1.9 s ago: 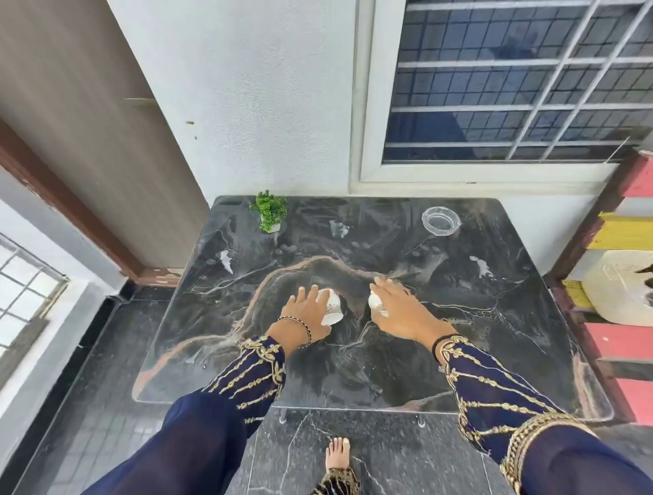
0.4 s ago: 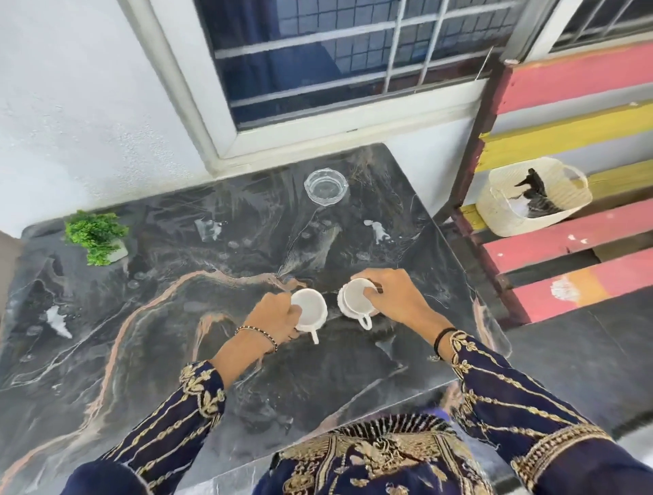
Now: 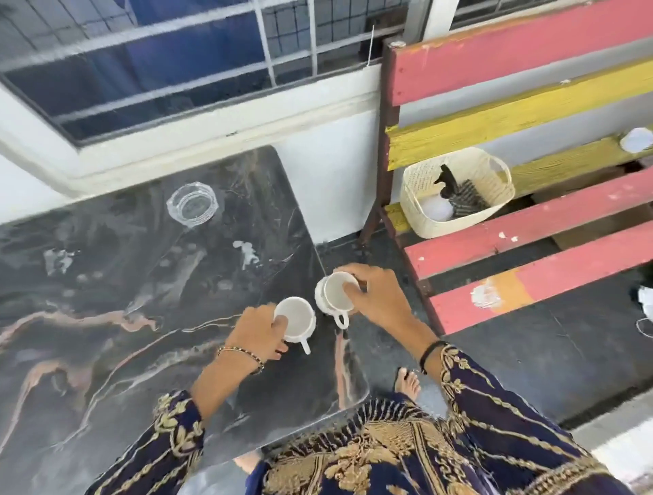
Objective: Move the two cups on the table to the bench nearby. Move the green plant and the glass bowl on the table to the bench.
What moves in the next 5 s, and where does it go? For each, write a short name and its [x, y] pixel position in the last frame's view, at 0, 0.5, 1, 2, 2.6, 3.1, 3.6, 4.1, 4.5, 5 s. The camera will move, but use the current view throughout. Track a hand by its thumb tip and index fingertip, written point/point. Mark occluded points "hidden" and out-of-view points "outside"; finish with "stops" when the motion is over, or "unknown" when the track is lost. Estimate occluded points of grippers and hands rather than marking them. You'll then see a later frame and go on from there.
white cup: [295, 319] [442, 295] [457, 310] stops
white cup: [338, 292] [475, 288] [490, 294] stops
small green potted plant: outside outside outside outside outside outside outside outside [54, 234] [218, 224]
clear glass bowl: [192, 204] [192, 204] [192, 204] [192, 204] [192, 204] [192, 204] [192, 204] [191, 203] [202, 205] [296, 213]
left hand: [278, 317]/[283, 321] [429, 290]/[421, 290] [450, 303]/[440, 299] [433, 260]/[415, 255] [200, 243]/[187, 239] outside outside outside [33, 236]/[28, 226] [210, 225]/[209, 215]
right hand: [353, 288]/[338, 276] [484, 289]/[474, 280] [501, 294]/[491, 287] [452, 259]/[448, 254] [218, 250]/[211, 243] [67, 258]/[69, 253] [120, 236]/[115, 236] [193, 201]/[210, 210] [211, 205]/[217, 206] [314, 210]/[317, 211]

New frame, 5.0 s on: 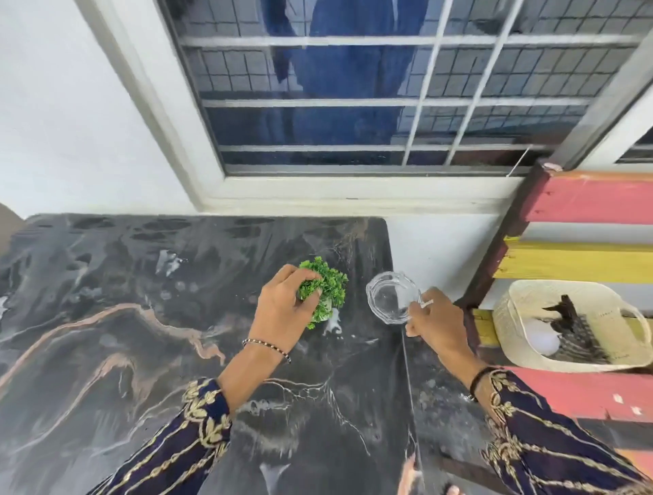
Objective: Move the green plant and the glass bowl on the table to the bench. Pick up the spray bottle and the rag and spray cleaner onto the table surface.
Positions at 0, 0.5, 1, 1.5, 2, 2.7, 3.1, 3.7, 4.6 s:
small green potted plant: [322, 289] [545, 360] [599, 419] [596, 420] [626, 412] [644, 394] stops
clear glass bowl: [393, 297] [587, 385] outside [636, 477] [633, 474] [633, 474] [633, 474] hidden hidden
left hand: [319, 291]/[321, 280] [557, 367]/[559, 356] [607, 424]/[607, 415] [606, 423]/[607, 414] [640, 413]/[639, 406] outside [631, 358]/[625, 359] [535, 303]/[538, 303] [553, 323]/[549, 320]
right hand: [416, 304]/[418, 305] [618, 401]/[619, 399] outside outside outside outside [633, 357]/[640, 352] [580, 325]/[581, 325] [562, 337]/[566, 333]

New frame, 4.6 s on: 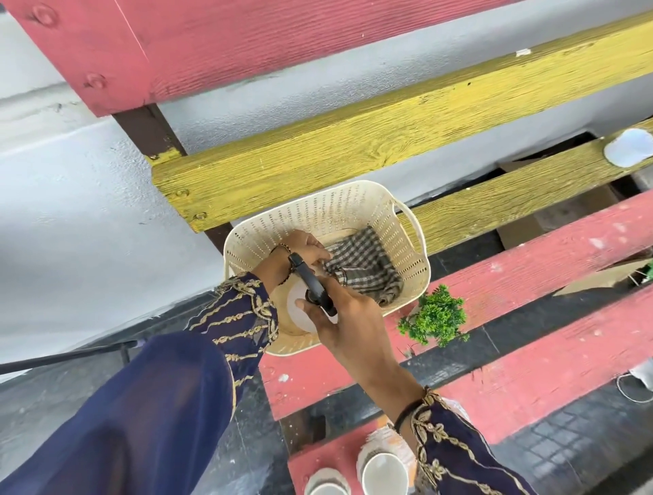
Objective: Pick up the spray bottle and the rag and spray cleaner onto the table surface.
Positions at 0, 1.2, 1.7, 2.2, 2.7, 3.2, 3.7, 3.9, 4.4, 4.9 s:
spray bottle with black nozzle: [310, 302] outside hidden hidden outside hidden hidden hidden hidden outside

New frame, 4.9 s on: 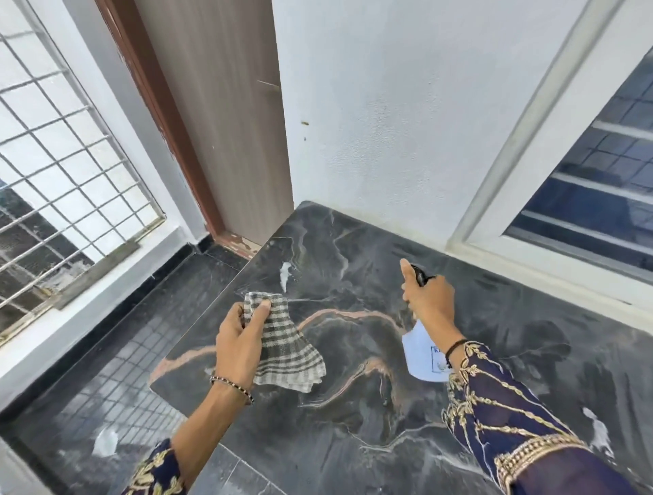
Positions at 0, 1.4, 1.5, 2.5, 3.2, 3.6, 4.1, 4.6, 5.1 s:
spray bottle with black nozzle: [424, 345] outside outside outside outside outside outside outside outside
checkered rag: [282, 345] [259, 461] [244, 491] outside [522, 475] [566, 422] [587, 416] [563, 479] outside
left hand: [269, 299]/[261, 320] [232, 413]/[230, 416] [214, 440]/[215, 442] outside [503, 411]/[483, 438] [544, 366]/[538, 389] [560, 361]/[555, 392] [556, 420]/[523, 423] outside
right hand: [404, 261]/[403, 298] [495, 371]/[492, 411] [490, 399]/[487, 441] outside [640, 436]/[633, 479] [651, 339]/[642, 382] outside outside outside

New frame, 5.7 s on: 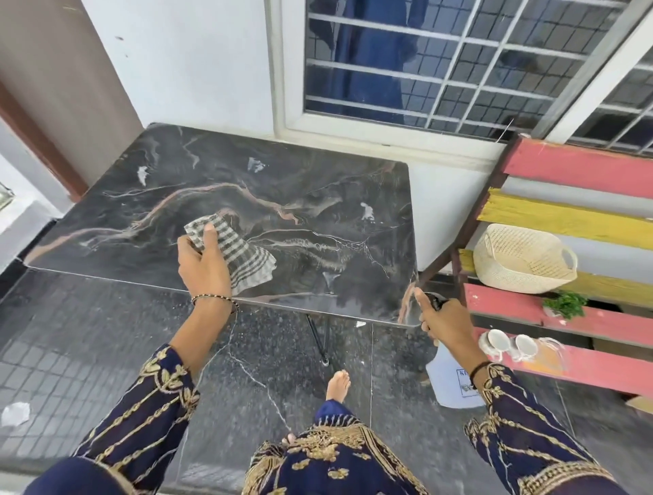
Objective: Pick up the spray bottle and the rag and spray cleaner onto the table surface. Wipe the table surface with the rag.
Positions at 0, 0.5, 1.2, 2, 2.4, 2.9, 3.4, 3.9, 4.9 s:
spray bottle with black nozzle: [452, 371] [385, 353] [427, 275] [547, 223] [517, 239] [520, 236] [556, 199] hidden hidden
checkered rag: [237, 255] [203, 276] [339, 234] [507, 214] [502, 217] [500, 216] [473, 208] [319, 226] [65, 226]
left hand: [209, 227]/[210, 251] [171, 249]/[171, 274] [325, 203]/[318, 221] [499, 195]/[497, 199] [492, 201]/[492, 203] [496, 195]/[486, 206] [471, 185]/[469, 190] [318, 196]/[315, 203] [21, 238]/[24, 236]
right hand: [415, 290]/[425, 320] [334, 287]/[347, 314] [399, 227]/[400, 238] [543, 209]/[536, 220] [517, 237]/[519, 247] [523, 229]/[520, 231] [472, 203]/[456, 184] [318, 205]/[329, 202] [49, 213]/[59, 216]

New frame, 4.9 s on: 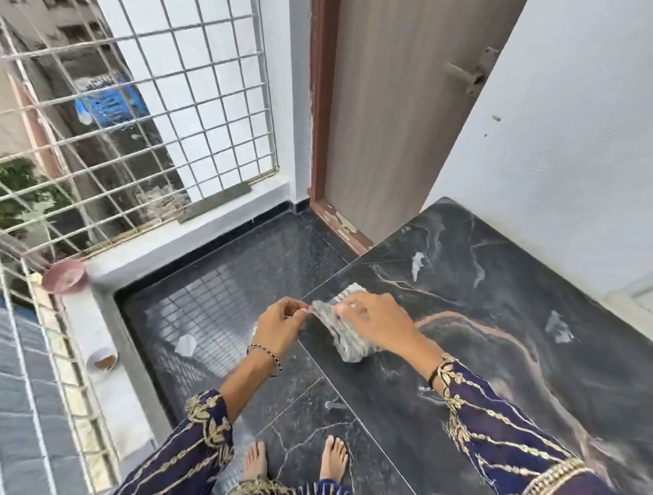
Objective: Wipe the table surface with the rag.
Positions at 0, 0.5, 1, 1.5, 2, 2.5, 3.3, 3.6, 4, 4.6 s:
checkered rag: [345, 326] [335, 324] [323, 315] [352, 289] [403, 262] [437, 231] [480, 237] [486, 242] [450, 270] [355, 358]
left hand: [304, 312]/[308, 312] [278, 295]/[280, 296] [282, 287]/[286, 289] [319, 288]/[323, 291] [381, 263]/[381, 262] [403, 269]/[414, 227] [402, 262]/[410, 244] [402, 271]/[410, 244] [408, 270]/[411, 244] [312, 319]/[327, 316]
right hand: [342, 306]/[343, 305] [330, 348]/[310, 335] [307, 328]/[297, 306] [330, 308]/[326, 280] [384, 265]/[382, 246] [420, 229]/[419, 213] [466, 231]/[467, 217] [466, 233]/[473, 220] [425, 264]/[432, 249] [324, 365]/[331, 334]

